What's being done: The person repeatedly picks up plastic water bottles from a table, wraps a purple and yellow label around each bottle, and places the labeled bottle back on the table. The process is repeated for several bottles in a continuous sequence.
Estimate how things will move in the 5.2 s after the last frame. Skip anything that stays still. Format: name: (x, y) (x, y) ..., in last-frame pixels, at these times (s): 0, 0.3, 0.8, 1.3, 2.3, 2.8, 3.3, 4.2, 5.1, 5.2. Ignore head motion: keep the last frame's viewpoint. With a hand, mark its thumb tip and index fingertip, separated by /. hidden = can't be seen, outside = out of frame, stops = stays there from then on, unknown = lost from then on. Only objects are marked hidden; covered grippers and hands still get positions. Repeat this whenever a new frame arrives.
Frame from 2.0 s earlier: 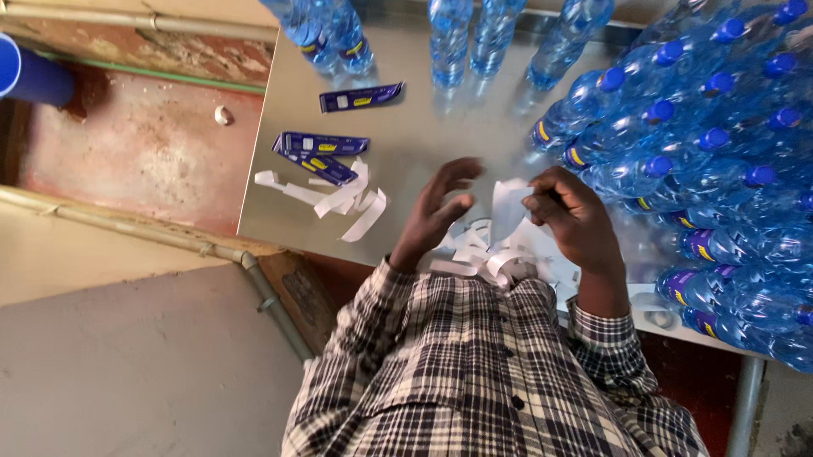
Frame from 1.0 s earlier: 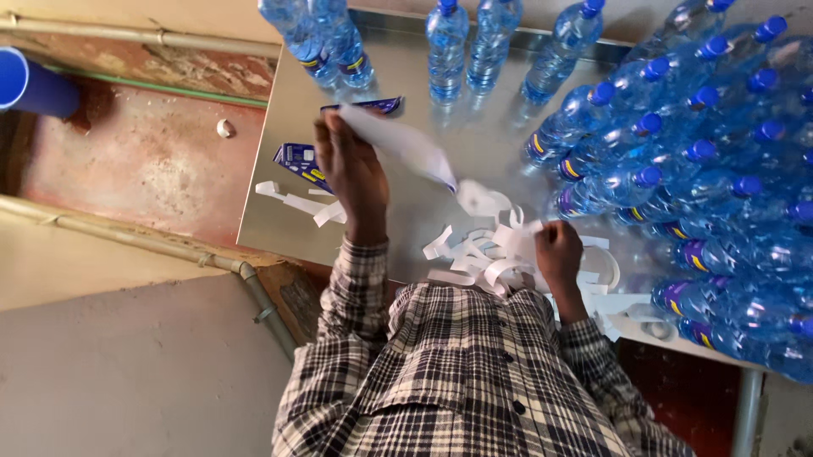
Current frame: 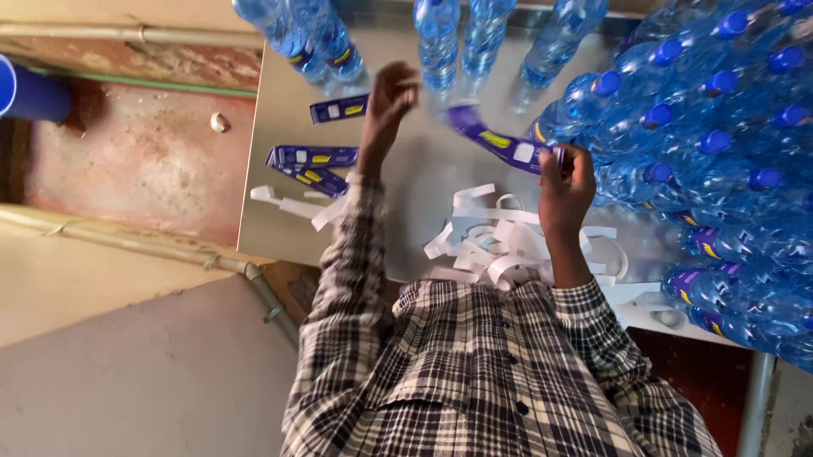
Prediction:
clear blue water bottle: (437, 41) (443, 24) (446, 119) (452, 123) (452, 123) (449, 124) (444, 132) (490, 124) (561, 156) (561, 156)
purple and yellow label: (502, 142) (487, 139) (463, 134) (459, 165) (460, 168) (452, 169) (443, 175) (475, 189) (529, 172) (529, 172)
left hand: (424, 85)/(414, 45) (477, 40)/(433, 9) (470, 154)/(428, 109) (428, 152)/(436, 162) (429, 152)/(437, 158) (433, 155)/(441, 163) (423, 159)/(431, 170) (472, 177)/(442, 142) (524, 163)/(520, 120) (454, 145)/(450, 126)
right hand: (547, 160)/(554, 161) (569, 173)/(576, 173) (494, 122)/(506, 126) (492, 152)/(500, 155) (492, 144)/(498, 149) (473, 153)/(473, 159) (454, 166)/(458, 164) (474, 163)/(491, 134) (539, 217)/(569, 196) (540, 218)/(565, 200)

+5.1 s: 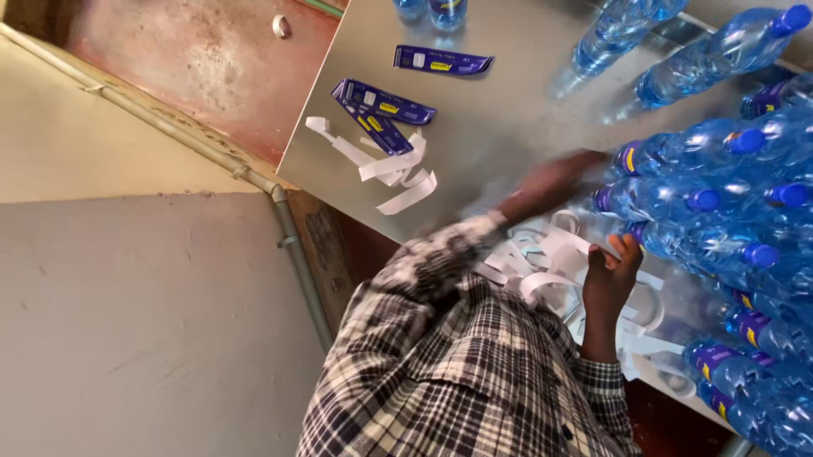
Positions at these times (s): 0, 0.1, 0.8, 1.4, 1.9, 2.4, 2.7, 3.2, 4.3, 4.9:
purple and yellow label: (387, 104) (387, 104) (388, 107) (475, 162) (537, 216) (544, 216) (539, 231) (565, 206) (578, 249) (719, 248)
left hand: (613, 191)/(628, 144) (543, 146)/(546, 123) (426, 121)/(427, 114) (468, 146)/(470, 133) (530, 186)/(538, 173) (540, 184)/(539, 171) (557, 205)/(558, 189) (572, 206)/(562, 171) (589, 219)/(607, 212) (502, 201)/(497, 200)
right hand: (596, 245)/(635, 234) (596, 247)/(630, 237) (584, 244)/(607, 230) (532, 182)/(539, 147) (569, 196)/(563, 197) (583, 200)/(581, 195) (570, 209)/(567, 211) (582, 191)/(581, 201) (590, 233)/(592, 234) (778, 266)/(792, 256)

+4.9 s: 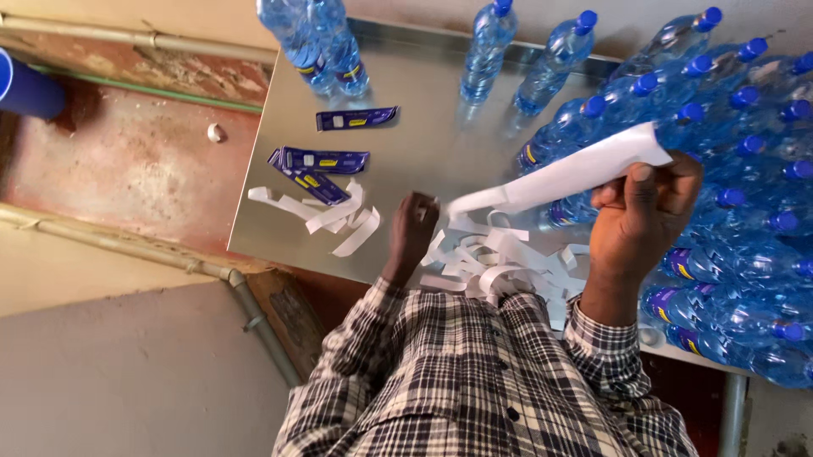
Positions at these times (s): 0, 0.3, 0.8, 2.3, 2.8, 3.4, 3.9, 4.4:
clear blue water bottle: (486, 51) (486, 51) (486, 51) (486, 51) (486, 51) (486, 51) (499, 36) (455, 130)
purple and yellow label: (584, 168) (500, 207) (502, 185) (455, 162) (537, 141) (475, 123) (515, 174) (477, 128)
left hand: (437, 206)/(433, 207) (503, 202)/(504, 179) (483, 173)/(491, 180) (421, 190)/(446, 149) (417, 212)/(418, 155) (431, 95)/(429, 95) (522, 63)/(489, 20) (483, 142)/(444, 142)
right hand: (634, 174)/(645, 168) (528, 200)/(528, 196) (540, 185)/(530, 166) (491, 178)/(456, 175) (544, 146)/(570, 115) (513, 163)/(523, 157) (517, 177)/(532, 177) (493, 124)/(505, 127)

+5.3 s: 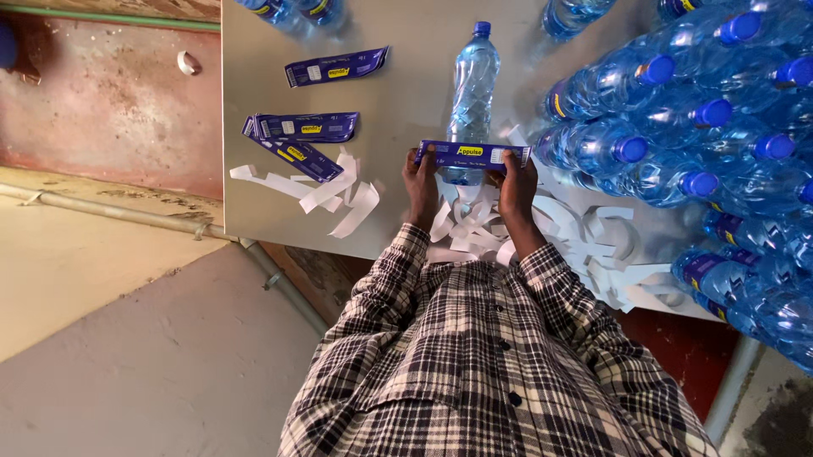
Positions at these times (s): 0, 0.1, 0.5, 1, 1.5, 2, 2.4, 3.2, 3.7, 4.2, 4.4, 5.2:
clear blue water bottle: (473, 104) (473, 104) (473, 104) (459, 108) (459, 108) (471, 131) (495, 114) (525, 95) stops
purple and yellow label: (473, 154) (472, 155) (470, 152) (452, 154) (448, 154) (460, 194) (471, 167) (496, 108) hidden hidden hidden hidden
purple and yellow label: (335, 67) (335, 67) (335, 67) (335, 67) (335, 67) (335, 67) (335, 67) (336, 65) (397, 135) (463, 199) (468, 189) (506, 204)
left hand: (435, 141)/(434, 155) (434, 142)/(432, 155) (435, 141)/(432, 156) (436, 139)/(440, 145) (429, 138)/(430, 151) (445, 152)/(451, 140) (381, 139)/(379, 134) (371, 64)/(367, 61) (376, 119)/(382, 122) (464, 171)/(460, 156) (450, 159)/(444, 144) (487, 216)/(479, 202)
right hand: (506, 142)/(514, 138) (504, 143)/(513, 139) (501, 144)/(509, 141) (482, 149)/(484, 136) (453, 109)/(474, 122) (462, 140)/(466, 116) (453, 133)/(483, 92) (519, 175)/(554, 148) (431, 128)/(431, 99) (494, 170)/(489, 172) (513, 178)/(506, 175) (527, 200)/(515, 203)

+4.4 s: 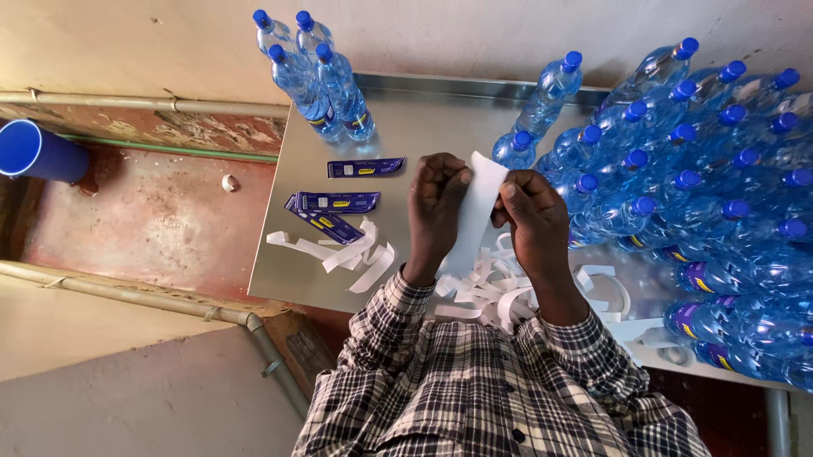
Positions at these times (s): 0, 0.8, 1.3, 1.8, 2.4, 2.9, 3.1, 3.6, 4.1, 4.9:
purple and yellow label: (475, 209) (504, 210) (522, 212) (518, 215) (544, 191) (540, 205) (587, 192) (535, 220) (525, 216) (447, 170)
white backing paper strip: hidden hidden hidden hidden hidden (488, 171) (437, 170) hidden hidden hidden
left hand: (462, 176)/(457, 168) (492, 197)/(486, 188) (507, 198)/(512, 201) (497, 197)/(504, 202) (545, 226)/(518, 196) (479, 186)/(476, 189) (429, 183)/(429, 187) (465, 230)/(462, 217) (536, 223)/(534, 214) (389, 155)/(390, 153)
right hand: (508, 192)/(502, 194) (520, 206)/(511, 212) (548, 204)/(550, 205) (541, 223)/(536, 222) (538, 210)/(539, 212) (540, 219)/(545, 218) (591, 211)/(592, 211) (550, 230)/(549, 236) (534, 222)/(540, 211) (574, 239)/(560, 254)

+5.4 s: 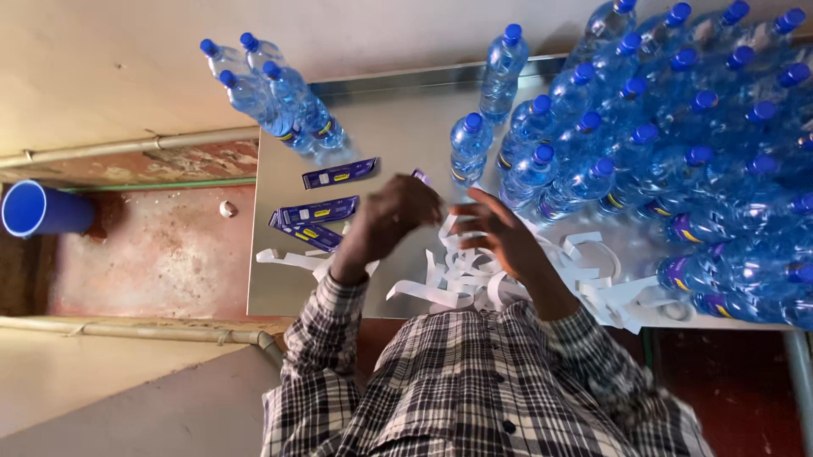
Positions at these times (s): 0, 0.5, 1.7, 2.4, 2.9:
clear blue water bottle: (502, 74) (502, 74) (387, 187) (412, 194) (412, 194)
purple and yellow label: (422, 182) (546, 173) (445, 196) (408, 199) (428, 223)
left hand: (430, 227)/(435, 227) (429, 207)/(437, 182) (404, 167)/(378, 183) (382, 199)/(382, 204) (407, 226)/(408, 237)
right hand: (484, 220)/(470, 197) (573, 163)/(586, 148) (447, 191)/(457, 186) (422, 189)/(430, 186) (440, 209)/(451, 210)

